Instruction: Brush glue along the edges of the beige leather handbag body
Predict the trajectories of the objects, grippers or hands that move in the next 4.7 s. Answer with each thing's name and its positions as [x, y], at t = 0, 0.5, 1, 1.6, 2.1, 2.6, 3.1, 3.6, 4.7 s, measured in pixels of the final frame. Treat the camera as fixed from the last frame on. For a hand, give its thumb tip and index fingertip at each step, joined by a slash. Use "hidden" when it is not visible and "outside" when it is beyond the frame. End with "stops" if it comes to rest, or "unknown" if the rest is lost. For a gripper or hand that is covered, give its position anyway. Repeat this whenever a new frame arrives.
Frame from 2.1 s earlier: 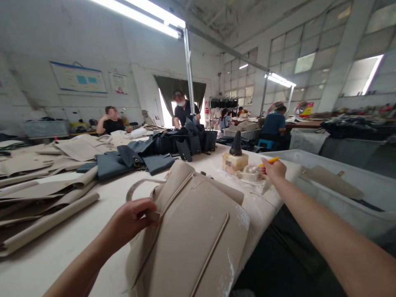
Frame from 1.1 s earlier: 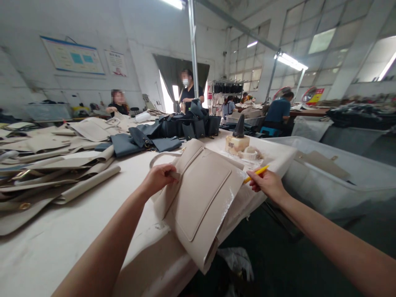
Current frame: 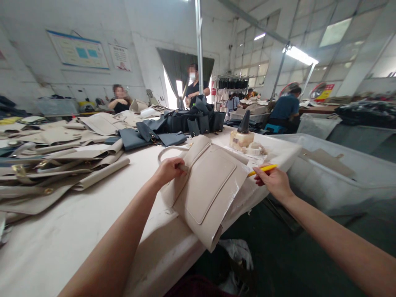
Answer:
beige leather handbag body: [204, 186] [204, 186] [205, 187] [205, 187] [203, 188] [206, 186] [204, 186] [205, 181] [202, 168]
yellow-handled glue brush: [257, 172] [256, 203] [254, 210] [264, 193] [268, 167] [269, 193] [266, 208] [296, 237] [261, 217]
left hand: [184, 172]/[183, 169] [184, 172]/[183, 169] [184, 173]/[183, 171] [185, 173]/[184, 170] [184, 173]/[183, 169] [185, 173]/[182, 169] [184, 173]/[182, 170] [179, 170]/[176, 168] [178, 168]/[174, 172]
right hand: [253, 167]/[255, 172] [251, 196]/[254, 203] [252, 199]/[255, 210] [260, 187]/[261, 192] [263, 163]/[263, 168] [266, 184]/[267, 192] [260, 200]/[261, 210] [292, 230]/[286, 231] [255, 216]/[255, 217]

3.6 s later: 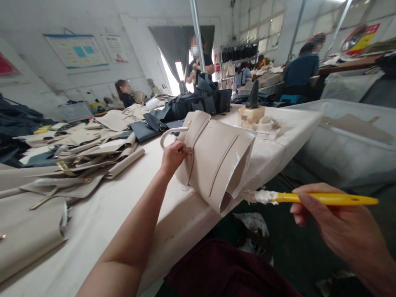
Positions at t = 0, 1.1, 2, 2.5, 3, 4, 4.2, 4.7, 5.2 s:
beige leather handbag body: [214, 160] [210, 148] [207, 147] [203, 152] stops
yellow-handled glue brush: [303, 198] [270, 185] [272, 184] [281, 176] [274, 174] [281, 178] [289, 160] [270, 156] [271, 171]
left hand: [188, 153]/[185, 150] [187, 150]/[184, 154] [184, 152]/[181, 156] [187, 166]/[176, 139] [187, 168]/[174, 141] [186, 166]/[178, 140] [187, 165]/[177, 140] stops
right hand: [299, 191]/[294, 194] [264, 185]/[264, 186] [266, 179]/[268, 185] [274, 170]/[274, 179] [268, 170]/[268, 178] [276, 173]/[274, 181] [284, 150]/[282, 160] [265, 144]/[270, 156] [263, 171]/[261, 174]

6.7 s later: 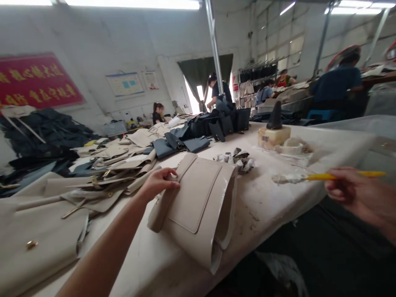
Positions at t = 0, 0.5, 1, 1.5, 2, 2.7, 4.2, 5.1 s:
beige leather handbag body: [195, 206] [196, 209] [210, 186] [225, 174] [233, 199] [233, 205] [225, 204] [191, 228]
yellow-handled glue brush: [325, 177] [256, 194] [356, 190] outside [349, 236] [325, 265] [305, 143] [305, 143]
left hand: [181, 185]/[177, 176] [181, 190]/[175, 183] [185, 167]/[176, 158] [207, 151]/[196, 142] [218, 174]/[208, 167] [218, 180]/[209, 173] [219, 236]/[217, 239] [175, 259]/[181, 259]
right hand: [325, 171]/[331, 174] [245, 187]/[253, 192] [348, 181]/[355, 186] outside [357, 227]/[349, 234] [322, 259]/[324, 269] [339, 123]/[352, 118] [242, 163]/[239, 152]

